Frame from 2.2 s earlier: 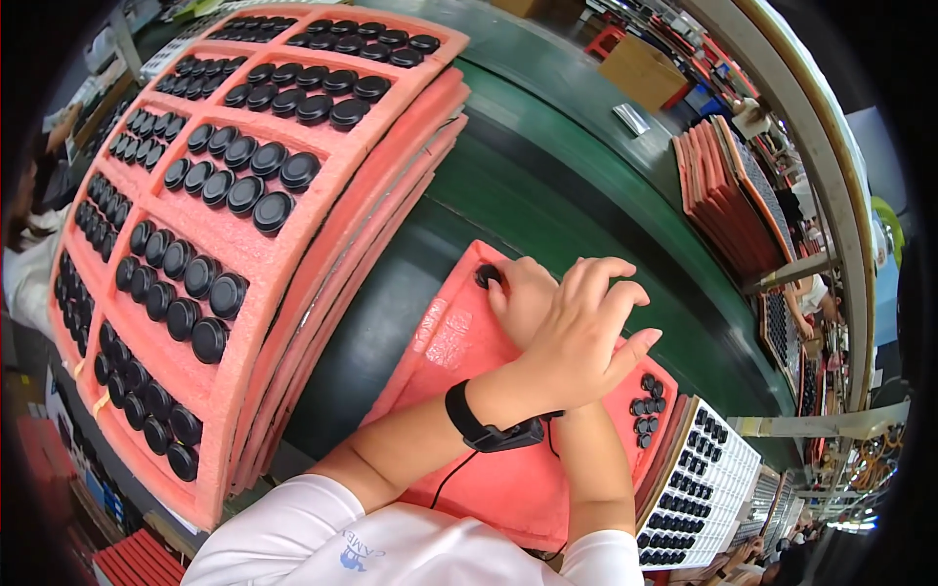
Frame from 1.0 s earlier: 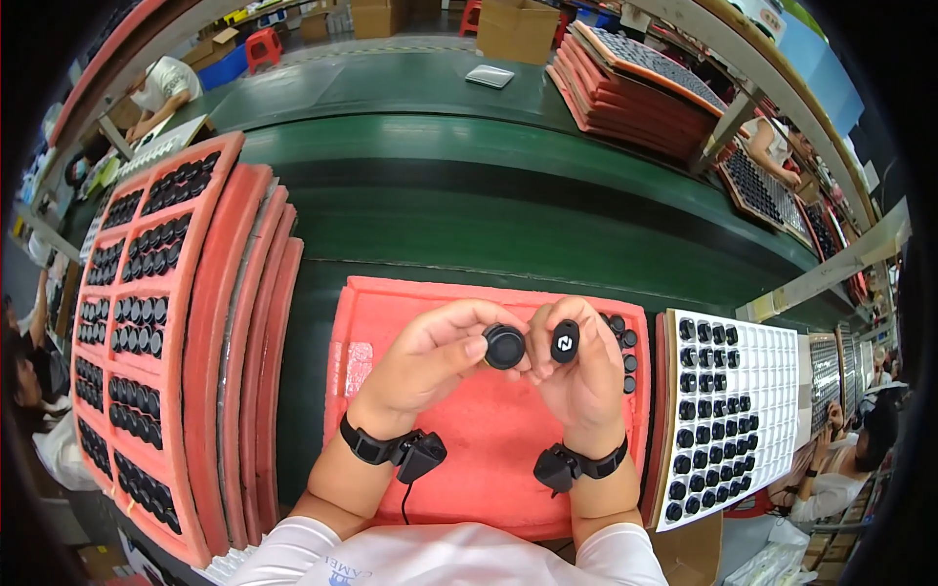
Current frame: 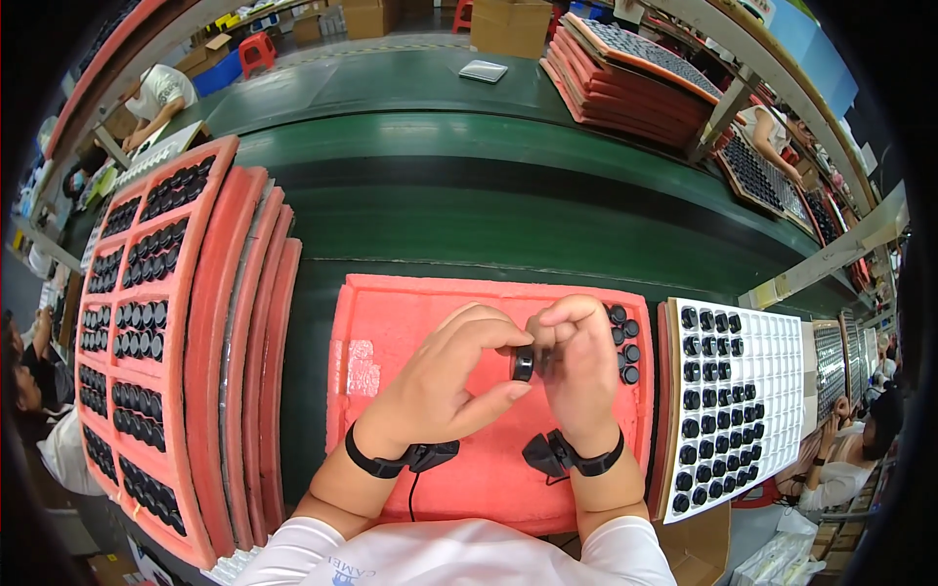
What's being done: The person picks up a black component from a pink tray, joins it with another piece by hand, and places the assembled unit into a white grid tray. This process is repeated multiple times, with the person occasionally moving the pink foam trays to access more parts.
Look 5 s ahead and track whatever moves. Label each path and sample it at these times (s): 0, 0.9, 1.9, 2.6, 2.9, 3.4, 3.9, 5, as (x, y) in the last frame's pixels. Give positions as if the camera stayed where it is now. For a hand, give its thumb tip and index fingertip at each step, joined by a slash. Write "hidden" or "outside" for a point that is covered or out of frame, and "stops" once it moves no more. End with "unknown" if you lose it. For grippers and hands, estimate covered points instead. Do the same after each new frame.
round black cap: (522, 363) (518, 370) (514, 299) (743, 373) (738, 366) (737, 369) (737, 369) hidden
black oval piece with logo: (545, 360) (558, 366) (528, 294) (746, 372) (742, 364) (739, 368) (739, 368) hidden
left hand: (525, 386)/(527, 338) (518, 396)/(523, 343) (475, 337)/(477, 298) (472, 324)/(476, 312) (474, 318)/(476, 310) (471, 325)/(479, 319) (572, 382)/(570, 379) (412, 557)/(413, 545)
right hand: (556, 333)/(535, 317) (582, 345)/(548, 312) (531, 312)/(539, 284) (746, 371)/(750, 370) (739, 368)/(746, 365) (746, 367)/(757, 356) (656, 537)/(661, 518) (506, 535)/(515, 512)

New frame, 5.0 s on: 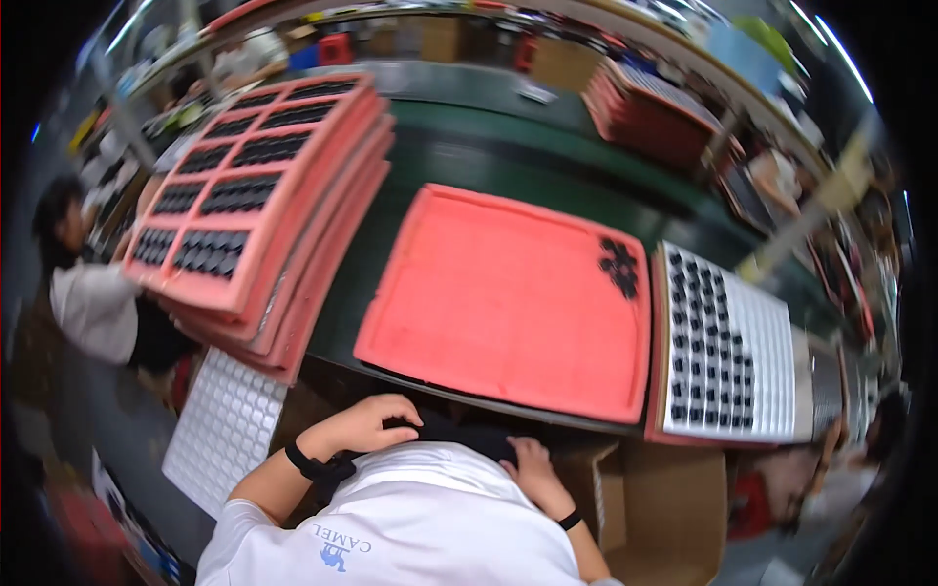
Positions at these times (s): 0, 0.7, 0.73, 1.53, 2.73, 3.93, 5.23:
left hand: (411, 433)/(416, 423) (420, 383)/(425, 371) (418, 383)/(423, 371) (404, 428)/(415, 404) outside outside outside
right hand: (501, 464)/(513, 443) (494, 436)/(494, 408) (495, 437)/(495, 409) (467, 411)/(433, 388) (464, 247)/(460, 249) (466, 236)/(461, 239) (469, 245)/(464, 248)

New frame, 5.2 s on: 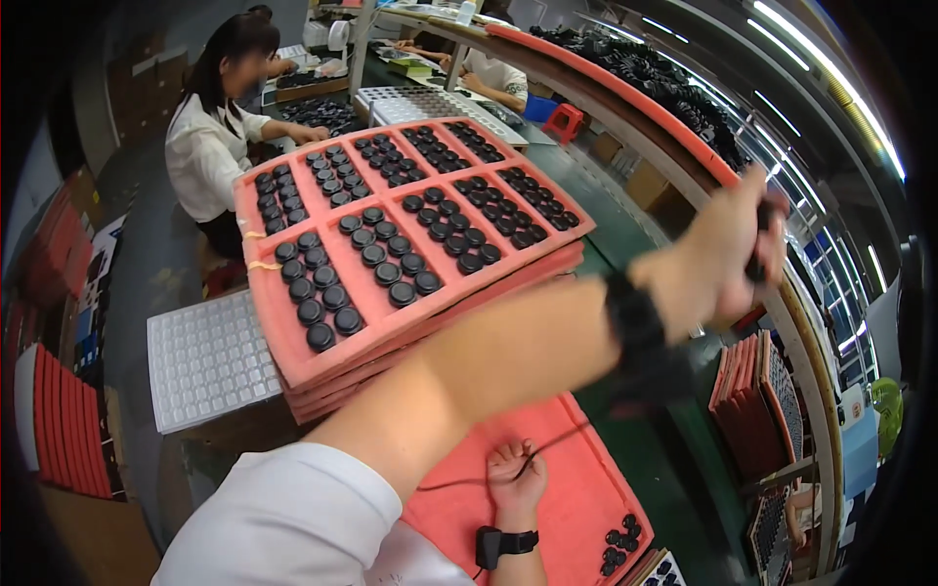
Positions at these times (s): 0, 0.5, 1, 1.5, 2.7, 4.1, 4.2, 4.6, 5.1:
pink foam tray: (535, 498) (535, 498) (535, 498) (535, 498) (523, 509) (558, 468) (558, 466) (556, 481) (543, 490)
stack of black oval pieces: (762, 242) (507, 453) (482, 528) (469, 526) (390, 530) (404, 468) (401, 469) (450, 477) (419, 477)
left hand: (754, 164)/(773, 204) (516, 402)/(534, 424) (487, 501)/(500, 512) (458, 535)/(479, 517) (389, 540)/(397, 539) (406, 478)/(410, 475) (401, 477)/(409, 473) (451, 484)/(458, 480) (420, 487)/(428, 480)
right hand: (535, 447)/(529, 446) (538, 523)/(554, 507) (467, 557)/(483, 545) (476, 552)/(497, 539) outside (462, 545)/(475, 535) (421, 558)/(424, 546) outside outside

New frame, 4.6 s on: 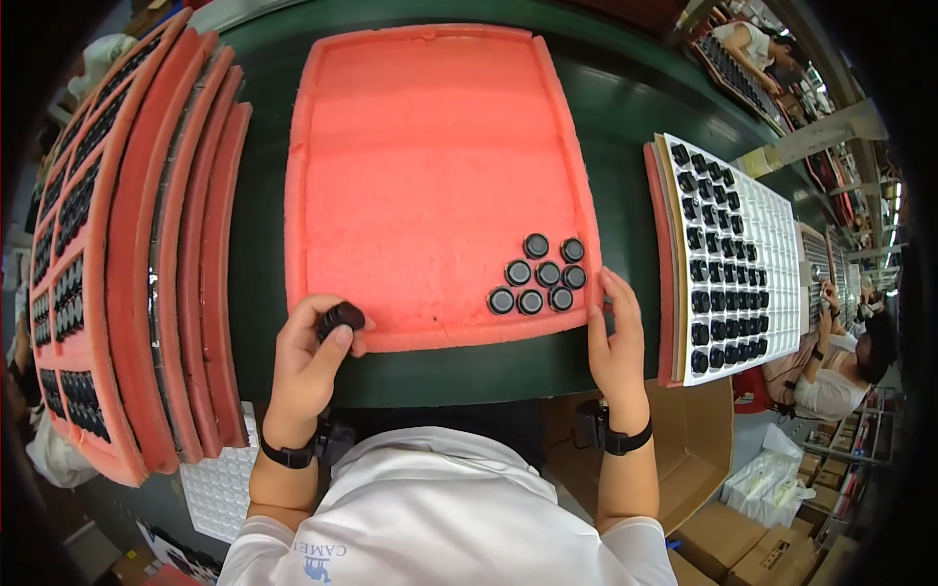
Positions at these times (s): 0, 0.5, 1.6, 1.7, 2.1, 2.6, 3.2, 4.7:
pink foam tray: (440, 183) (414, 203) stops
stack of black oval pieces: (340, 321) (325, 357) (357, 371) (352, 371) (397, 360) (397, 368) (391, 353) (416, 406)
round black cap: (560, 297) (560, 297) (535, 320) (536, 320) (483, 366) (466, 372) (467, 364) (478, 388)
black oval piece with logo: hidden hidden (548, 326) (544, 324) (492, 368) (476, 376) (499, 357) (483, 385)
left hand: (348, 326)/(351, 312) (339, 363)/(337, 346) (406, 387)/(380, 367) (403, 384)/(373, 366) (446, 376)/(455, 344) (454, 391)/(453, 342) (426, 369)/(455, 348) (462, 411)/(461, 361)
right hand: (602, 306)/(606, 276) (577, 335)/(586, 302) (553, 339)/(559, 317) (548, 336)/(552, 315) (493, 383)/(503, 353) (477, 387)/(485, 355) (528, 346)/(481, 350) (503, 365)/(488, 345)

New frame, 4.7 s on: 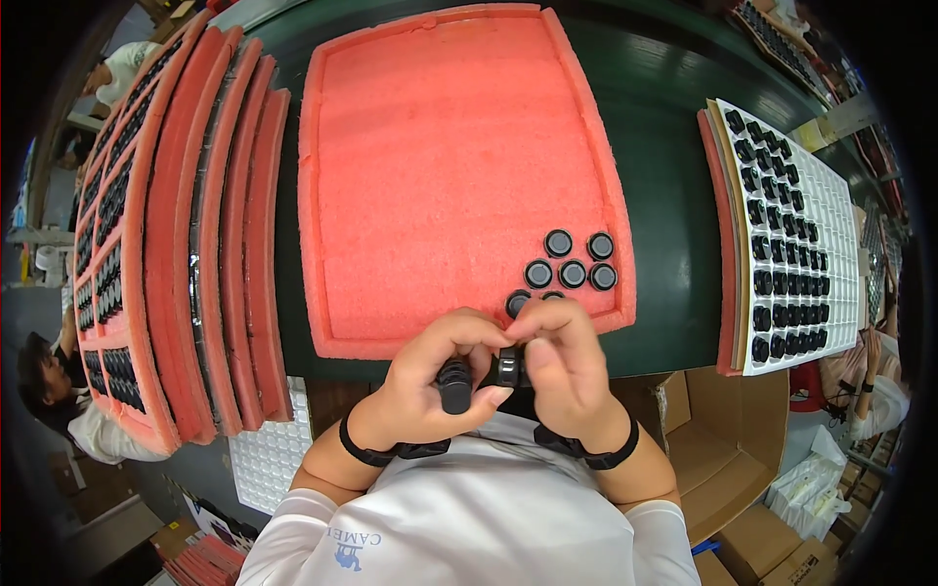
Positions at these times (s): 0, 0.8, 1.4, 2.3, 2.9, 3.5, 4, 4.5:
stack of black oval pieces: (454, 385) (448, 386) (436, 378) (450, 353) (458, 345) (467, 339) (517, 339) (456, 335)
round black cap: (507, 366) (497, 365) (483, 354) (769, 350) (828, 243) (805, 207) stops
black oval piece with logo: (525, 365) (533, 358) (502, 352) (775, 353) (830, 243) (808, 207) stops
left hand: (503, 393)/(503, 339) (498, 390)/(493, 338) (489, 381)/(480, 326) (499, 356)/(487, 330) (507, 353)/(493, 332) (521, 352)/(493, 334) (521, 360)/(525, 327) (469, 355)/(471, 320)
right hand: (547, 344)/(532, 322) (546, 339)/(533, 319) (518, 383)/(518, 326) (745, 364)/(759, 344) (828, 249)/(833, 243) (807, 216)/(813, 211) (638, 341)/(633, 310) (581, 328)/(587, 299)

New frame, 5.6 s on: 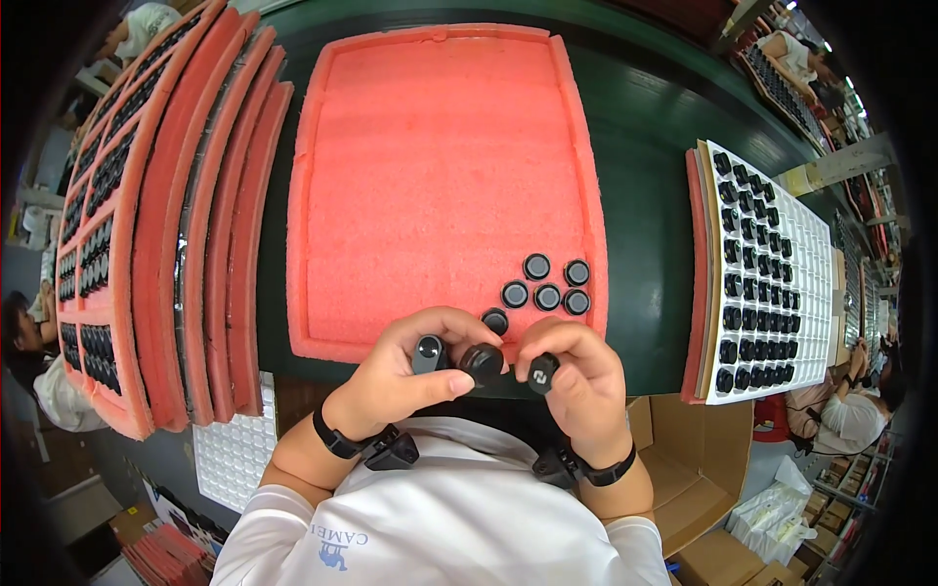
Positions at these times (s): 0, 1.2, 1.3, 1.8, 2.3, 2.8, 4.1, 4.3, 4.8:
stack of black oval pieces: (429, 356) (423, 392) (422, 394) (401, 432) (412, 395) (430, 392) (429, 397) (427, 397) (420, 385)
round black cap: (481, 362) (470, 400) (469, 401) (449, 450) (461, 403) (477, 389) (481, 395) (477, 396) (471, 383)
black oval piece with logo: (542, 374) (512, 407) (513, 408) (524, 480) (520, 411) (495, 383) (499, 390) (521, 390) (487, 385)
left hand: (476, 388)/(491, 345) (473, 427)/(480, 371) (473, 428)/(480, 370) (450, 472)/(467, 415) (466, 427)/(470, 368) (478, 409)/(477, 361) (475, 420)/(474, 369) (472, 420)/(473, 367) (471, 412)/(469, 353)
right hand: (565, 374)/(529, 351) (492, 444)/(510, 382) (493, 445)/(511, 383) (500, 520)/(517, 450) (494, 453)/(515, 390) (511, 395)/(501, 352) (516, 386)/(505, 358) (532, 391)/(514, 351) (482, 410)/(499, 361)

